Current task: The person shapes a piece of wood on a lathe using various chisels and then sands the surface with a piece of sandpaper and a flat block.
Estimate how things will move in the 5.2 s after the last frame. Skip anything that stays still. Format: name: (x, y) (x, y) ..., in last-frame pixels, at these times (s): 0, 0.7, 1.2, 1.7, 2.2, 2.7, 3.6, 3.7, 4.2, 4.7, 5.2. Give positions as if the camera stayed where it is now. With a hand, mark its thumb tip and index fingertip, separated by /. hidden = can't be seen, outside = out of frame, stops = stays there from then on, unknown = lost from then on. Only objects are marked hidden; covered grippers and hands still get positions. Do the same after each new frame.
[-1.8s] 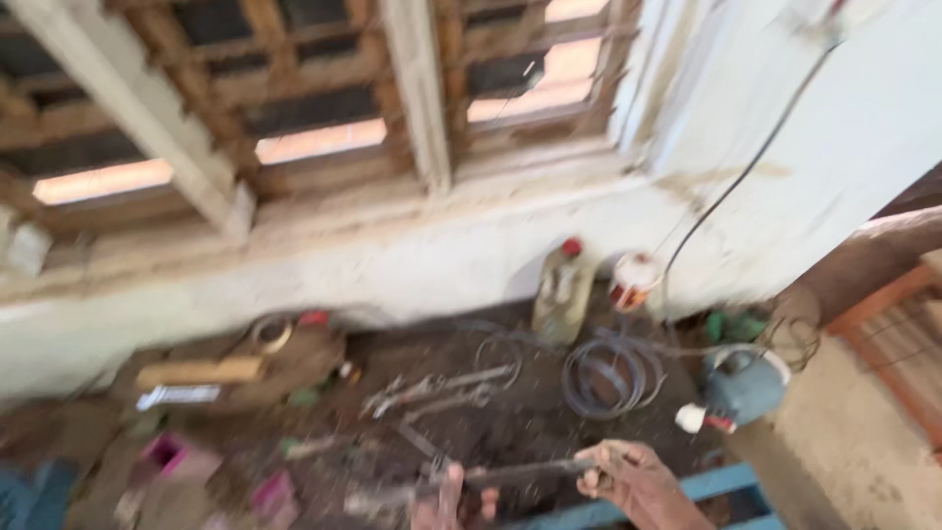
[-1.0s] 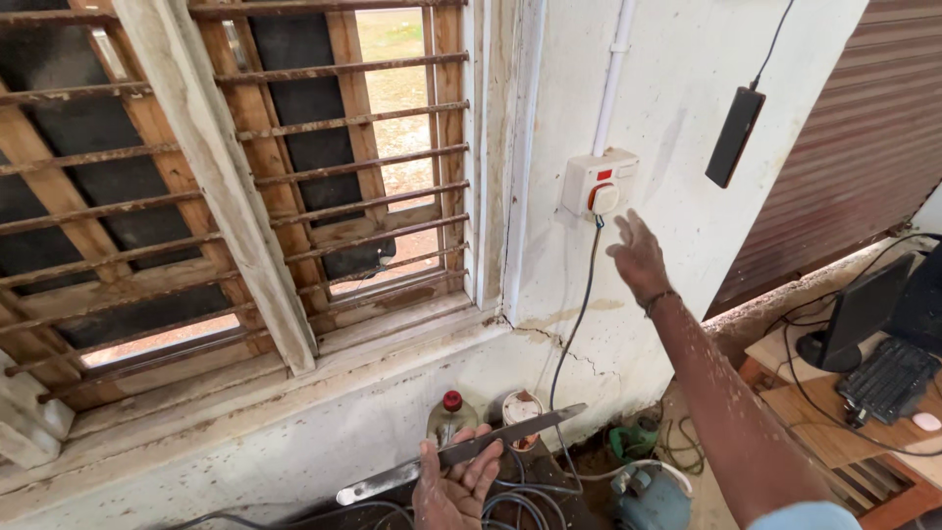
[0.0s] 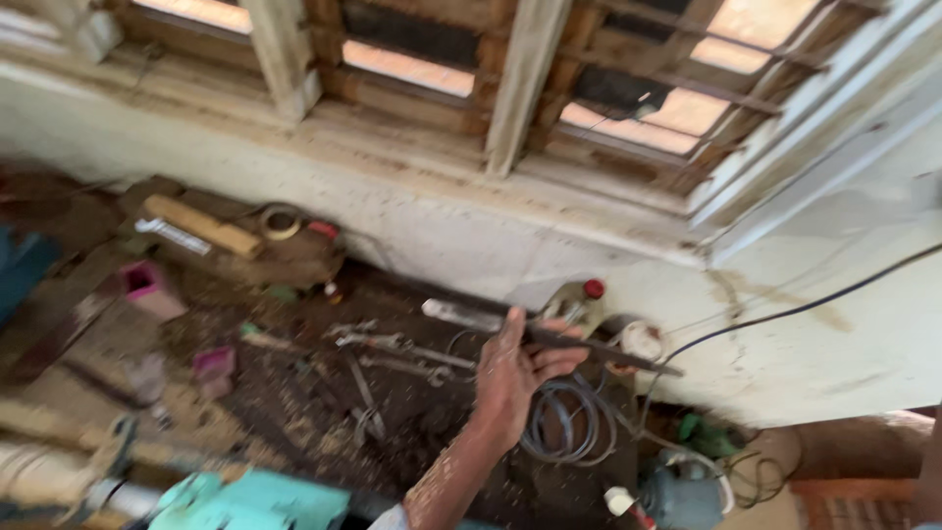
flat steel chisel: (548, 337) (466, 337) (247, 426) outside outside outside outside outside outside outside outside
left hand: (508, 310)/(556, 323) (453, 327)/(495, 340) (187, 405)/(223, 391) outside/(8, 512) outside outside outside outside outside stops

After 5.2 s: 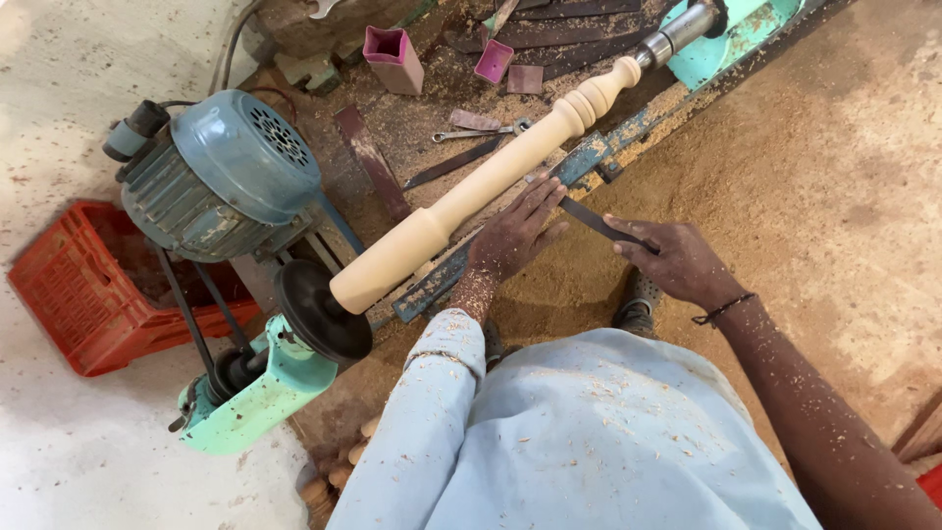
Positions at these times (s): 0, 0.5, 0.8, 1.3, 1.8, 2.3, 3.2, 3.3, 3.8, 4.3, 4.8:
right hand: (616, 251)/(608, 222) (627, 236)/(612, 207) (621, 246)/(611, 215) (606, 260)/(602, 228) (598, 264)/(597, 231) (601, 266)/(602, 236) (617, 251)/(610, 217) (618, 249)/(610, 215) (604, 264)/(600, 231) (594, 268)/(596, 235) (602, 263)/(601, 229)

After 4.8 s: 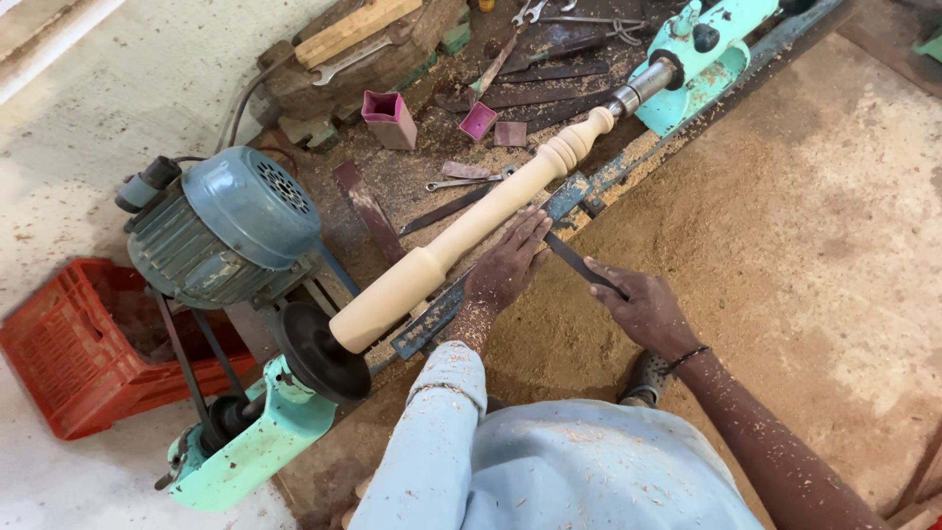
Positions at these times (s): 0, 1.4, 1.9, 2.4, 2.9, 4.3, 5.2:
right hand: (591, 290)/(587, 260) (592, 289)/(589, 258) (591, 292)/(590, 262) (607, 276)/(598, 249) (610, 270)/(598, 243) (602, 281)/(595, 253) (594, 286)/(591, 259)

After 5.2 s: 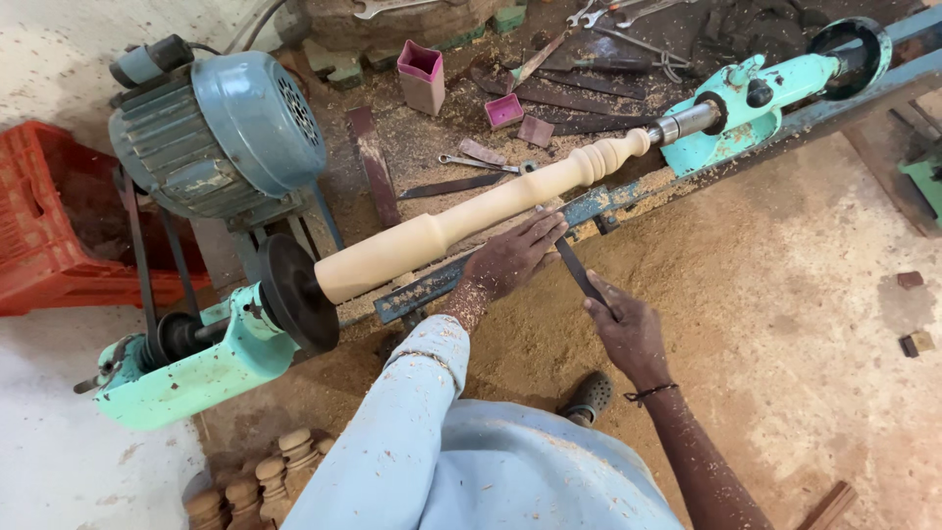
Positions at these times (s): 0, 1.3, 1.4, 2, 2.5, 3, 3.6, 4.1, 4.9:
flat steel chisel: (578, 271) (608, 263) (623, 275) (623, 309) (617, 300) (636, 323) (638, 282) (603, 278) (543, 62)
left hand: (559, 259)/(564, 222) (539, 227)/(525, 193) (527, 211)/(509, 179) (535, 196)/(518, 174) (534, 194)/(520, 171) (620, 318)/(643, 282) (638, 293)/(656, 281) (559, 293)/(562, 276) (555, 256)/(562, 233)
right hand: (588, 303)/(592, 276) (625, 301)/(626, 271) (632, 316)/(638, 286) (629, 351)/(635, 323) (620, 337)/(629, 306) (641, 329)/(628, 296) (641, 309)/(618, 310) (597, 322)/(609, 333) (600, 108)/(607, 119)

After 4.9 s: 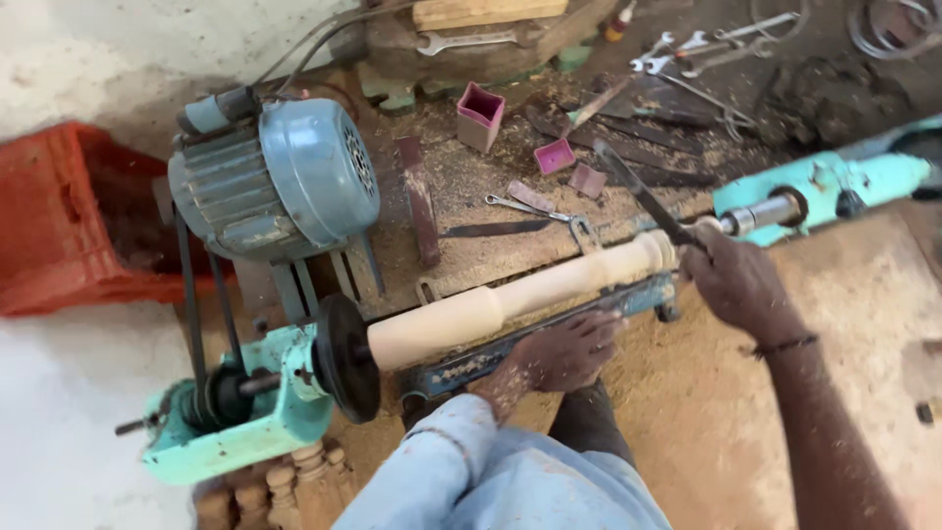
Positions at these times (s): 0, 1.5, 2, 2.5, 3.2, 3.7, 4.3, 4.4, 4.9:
flat steel chisel: (649, 202) (581, 192) (601, 185) (633, 173) stops
long maroon sandpaper strip: (418, 199) (418, 199) (418, 199) (459, 152) (573, 193) (585, 222) (597, 258) (599, 255) (605, 248)
left hand: (598, 369)/(611, 348) (588, 330)/(591, 324) (587, 319)/(588, 314) (582, 316)/(583, 307) (623, 293)/(628, 291) (620, 287)/(629, 288) (611, 284)/(620, 285) (614, 281)/(623, 284) (620, 272)/(631, 281)
right hand: (690, 249)/(692, 258) (594, 192)/(585, 185) (440, 231)/(410, 224) (475, 178)/(475, 175) (618, 271)/(604, 208) (608, 258)/(583, 215) (613, 261)/(603, 250) (617, 257)/(606, 247) (615, 253)/(609, 238)

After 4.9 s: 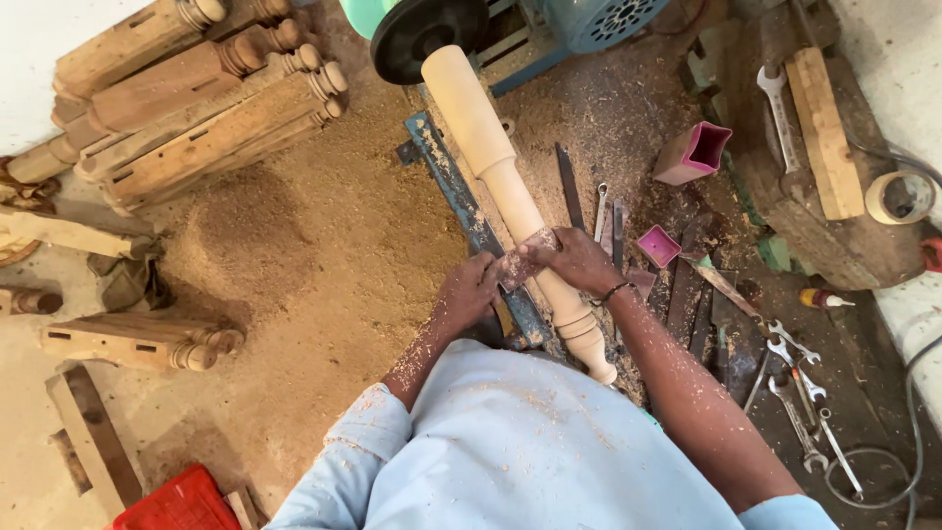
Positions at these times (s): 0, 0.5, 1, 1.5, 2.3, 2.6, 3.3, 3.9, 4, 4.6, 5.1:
long maroon sandpaper strip: (530, 255) (535, 264) (525, 251) (534, 264) (539, 269) (539, 276) (549, 256) (552, 241) (551, 240) (563, 235) (566, 231)
left hand: (503, 264)/(497, 282) (516, 268)/(496, 283) (512, 256)/(492, 278) (521, 269)/(492, 286) (528, 278)/(492, 297) (524, 283)/(495, 298) (523, 267)/(502, 282) (523, 258)/(503, 232) (542, 263)/(521, 221) (561, 307)/(566, 242) (567, 301)/(566, 241)
right hand: (523, 253)/(542, 256) (527, 261)/(546, 258) (519, 247)/(538, 250) (526, 260)/(547, 261) (533, 269)/(549, 273) (532, 277)/(548, 276) (587, 215)/(593, 222) (586, 202)/(596, 209) (581, 202)/(613, 210) (560, 213)/(599, 208) (549, 210)/(596, 205)

